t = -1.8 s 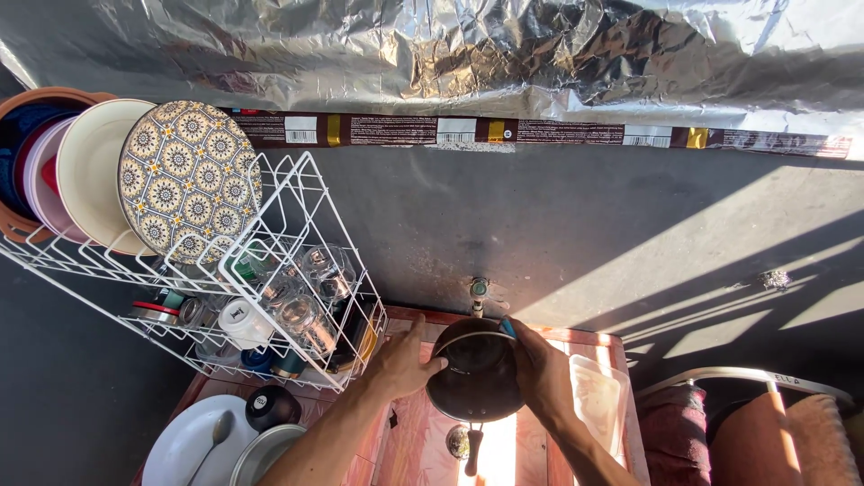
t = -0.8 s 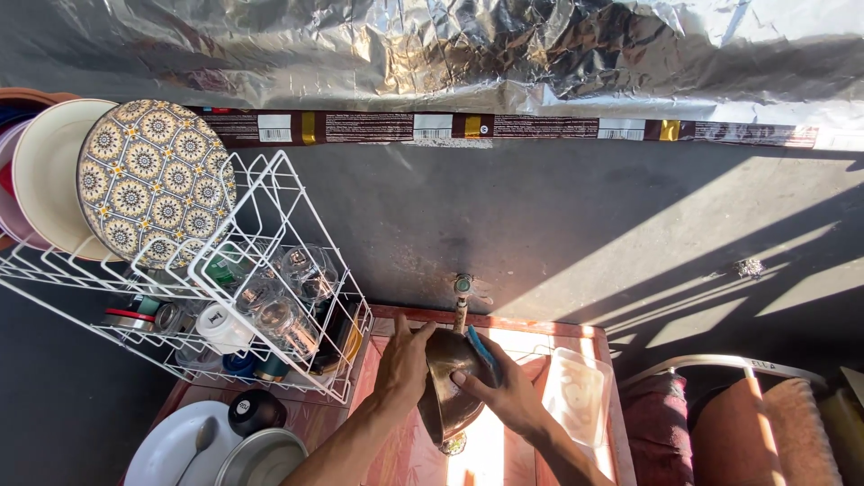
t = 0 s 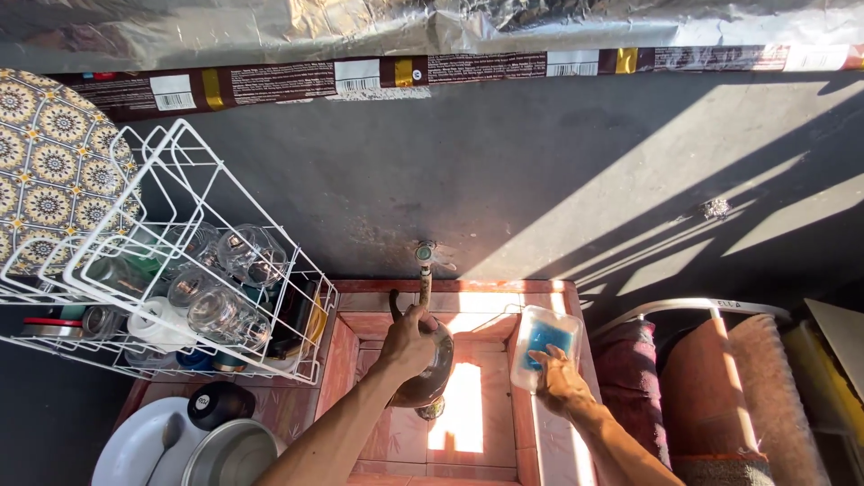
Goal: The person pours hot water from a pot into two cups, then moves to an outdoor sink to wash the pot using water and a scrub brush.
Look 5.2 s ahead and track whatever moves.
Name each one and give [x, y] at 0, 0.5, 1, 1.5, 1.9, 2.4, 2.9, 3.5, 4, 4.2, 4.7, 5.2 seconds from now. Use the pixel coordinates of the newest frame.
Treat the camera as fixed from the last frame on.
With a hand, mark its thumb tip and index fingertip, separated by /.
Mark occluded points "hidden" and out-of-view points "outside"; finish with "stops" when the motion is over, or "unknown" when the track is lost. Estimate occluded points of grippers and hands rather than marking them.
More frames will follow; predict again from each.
dark saucepan with black handle: [424, 367] [449, 360] [461, 365] [478, 394] [442, 366] [426, 366] [414, 369] [411, 367] [421, 361] [413, 357] [408, 355] [416, 364]
blue scrub sponge: [545, 343] [565, 334] [549, 342] [547, 345] [546, 313] [455, 342] [441, 334] [443, 337] [452, 336] [435, 382] [415, 405] [429, 347]
left hand: [436, 334]/[430, 326] [442, 342]/[451, 330] [456, 349]/[462, 345] [462, 367]/[468, 364] [436, 352]/[439, 333] [412, 351]/[421, 336] [390, 357]/[403, 338] [386, 350]/[404, 334] [397, 358]/[410, 353] [392, 364]/[409, 364] [372, 363]/[361, 328] [378, 366]/[404, 304]
right hand: [543, 372]/[537, 353] [570, 353]/[557, 343] [561, 335]/[553, 315] [560, 335]/[551, 323] [544, 322]/[558, 308] [451, 354]/[454, 313] [438, 347]/[440, 313] [441, 351]/[440, 317] [460, 336]/[447, 341] [429, 401]/[427, 386] [432, 412]/[408, 392] [449, 412]/[436, 357]

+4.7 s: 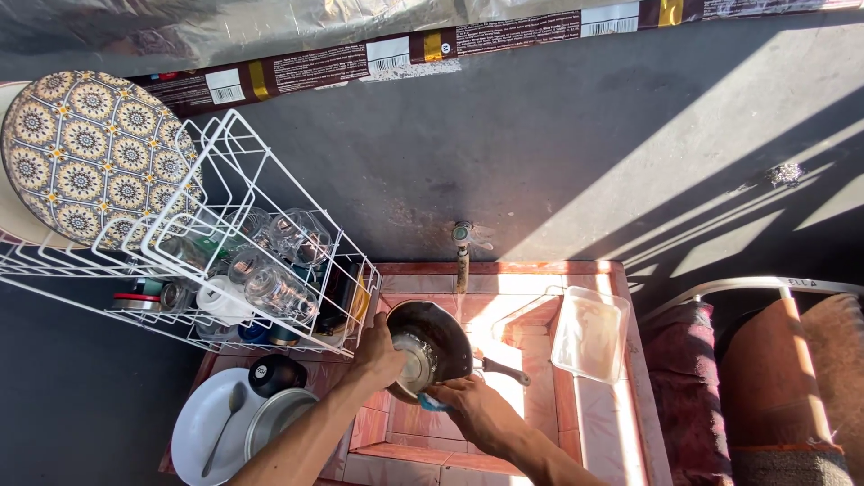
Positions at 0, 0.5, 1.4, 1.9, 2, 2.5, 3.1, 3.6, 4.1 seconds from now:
dark saucepan with black handle: [427, 350] [433, 359] [444, 355] [439, 360] [444, 358] [443, 344] [426, 352] [434, 352] [443, 349]
blue scrub sponge: [432, 401] [448, 342] [416, 408] [452, 364] [442, 377] [440, 368] [447, 341] [442, 374] [455, 356]
left hand: [390, 357]/[380, 321] [395, 360]/[420, 297] [402, 360]/[414, 295] [400, 361]/[416, 303] [404, 354]/[422, 297] [406, 340]/[416, 290] [393, 351]/[393, 297] [397, 350]/[391, 296] [407, 345]/[411, 287]
right hand: [449, 409]/[425, 388] [469, 409]/[455, 352] [389, 440]/[401, 373] [440, 442]/[429, 381] [419, 451]/[415, 384] [450, 397]/[426, 373] [461, 423]/[441, 360] [475, 410]/[423, 387] [473, 390]/[434, 366]

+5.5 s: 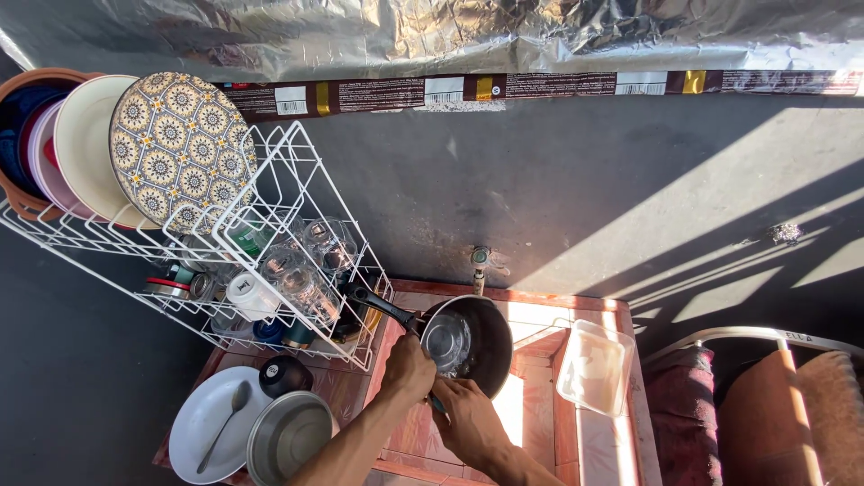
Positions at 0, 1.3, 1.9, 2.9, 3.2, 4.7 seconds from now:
dark saucepan with black handle: [463, 348] [451, 360] [460, 352] [465, 340] [458, 346] [439, 397]
blue scrub sponge: [437, 401] [474, 339] [431, 408] [440, 374] [431, 404] [580, 362]
left hand: [426, 355]/[420, 347] [413, 350]/[411, 339] [416, 348]/[417, 333] [427, 333]/[426, 290] [415, 347]/[424, 291] [407, 373]/[429, 337]
right hand: [435, 412]/[428, 390] [492, 374]/[473, 350] [463, 429]/[420, 388] [462, 409]/[442, 375] [447, 424]/[421, 379] [583, 363]/[567, 348]

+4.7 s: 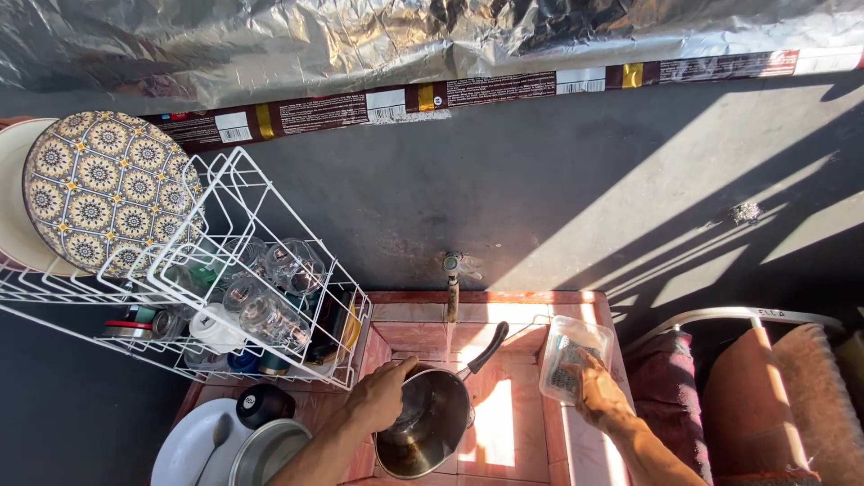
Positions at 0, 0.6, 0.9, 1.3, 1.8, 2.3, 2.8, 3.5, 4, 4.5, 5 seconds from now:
dark saucepan with black handle: [423, 421] [423, 411] [426, 410] [432, 408] [422, 416] [410, 420] [419, 421] [408, 424] [397, 429] [389, 424] [398, 426]
blue scrub sponge: [571, 369] [570, 370] [563, 357] [499, 332] [455, 353] [450, 370] [456, 368] [479, 335] [453, 369] [466, 389] [458, 400]
left hand: [388, 398]/[410, 358] [395, 390]/[417, 352] [400, 389]/[417, 346] [402, 381]/[414, 345] [387, 392]/[395, 354] [373, 394]/[381, 358] [381, 393]/[391, 355] [375, 393]/[391, 356] [367, 387]/[384, 357] [360, 383]/[389, 354] [369, 374]/[396, 358]
right hand: [573, 370]/[557, 355] [579, 372]/[573, 363] [570, 380]/[573, 356] [518, 346]/[514, 327] [479, 366]/[451, 349] [469, 381]/[453, 366] [462, 377]/[456, 358] [493, 345]/[466, 334] [489, 358]/[452, 345] [470, 397]/[467, 386] [455, 406]/[456, 401]

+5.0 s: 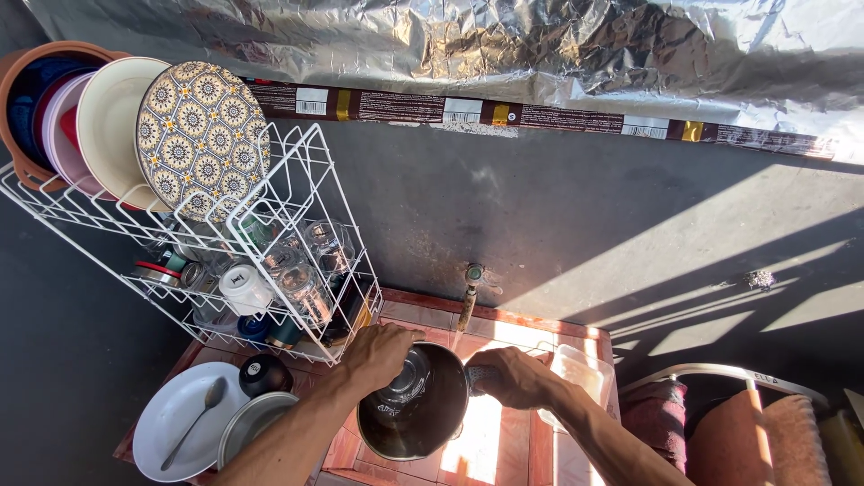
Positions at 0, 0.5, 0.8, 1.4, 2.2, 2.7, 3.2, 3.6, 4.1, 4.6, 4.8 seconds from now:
dark saucepan with black handle: [413, 400] [417, 392] [410, 379] [412, 385] [432, 406] [420, 407] [411, 412] [413, 413] [424, 386] [432, 383] [432, 383]
blue scrub sponge: [475, 379] [483, 357] [514, 370] [507, 374] [489, 356] [484, 358] [470, 375] [472, 383] [482, 373] [486, 361] [492, 350]
left hand: [393, 347]/[417, 337] [391, 342]/[425, 325] [383, 344]/[412, 322] [389, 357]/[407, 326] [416, 355]/[406, 361] [410, 359]/[383, 373] [408, 360]/[373, 376] [410, 365]/[392, 375] [431, 339]/[419, 353] [420, 368]/[443, 362] [416, 369]/[438, 365]
right hand: [472, 384]/[472, 381] [485, 358]/[490, 366] [510, 373]/[516, 367] [524, 383]/[502, 364] [506, 369]/[486, 339] [505, 368]/[486, 336] [482, 389]/[463, 353] [480, 389]/[462, 366] [482, 377]/[487, 372] [507, 367]/[488, 351] [499, 359]/[488, 338]

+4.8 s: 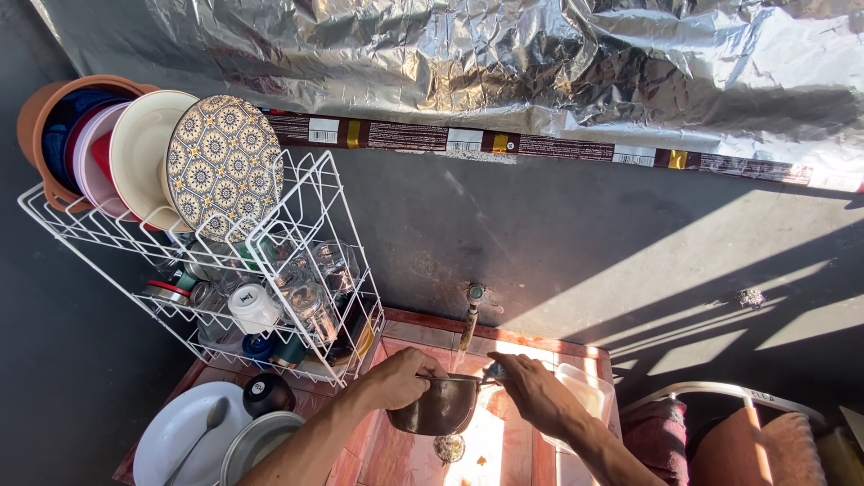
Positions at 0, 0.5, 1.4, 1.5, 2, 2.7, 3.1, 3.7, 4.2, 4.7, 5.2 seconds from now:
dark saucepan with black handle: [435, 404] [428, 383] [419, 399] [416, 399] [416, 399] [435, 386] [423, 398] [428, 403] [438, 393] [452, 404] [458, 382]
blue scrub sponge: [494, 371] [464, 361] [443, 379] [434, 378] [439, 370] [472, 353] [452, 383] [460, 379] [456, 391] [463, 378] [465, 365]
left hand: [419, 389]/[441, 386] [422, 365]/[431, 361] [416, 374]/[430, 369] [419, 375]/[432, 367] [414, 387]/[441, 360] [410, 391]/[431, 360] [399, 394]/[415, 365] [412, 386]/[421, 371] [423, 400]/[431, 380] [443, 380]/[449, 373] [447, 368]/[459, 357]
right hand: [501, 380]/[490, 359] [474, 382]/[464, 350] [458, 383]/[445, 361] [449, 382]/[436, 362] [451, 379]/[435, 357] [479, 373]/[469, 347] [468, 396]/[451, 370] [469, 397]/[452, 369] [469, 400]/[454, 376] [476, 394]/[457, 363] [478, 388]/[462, 358]

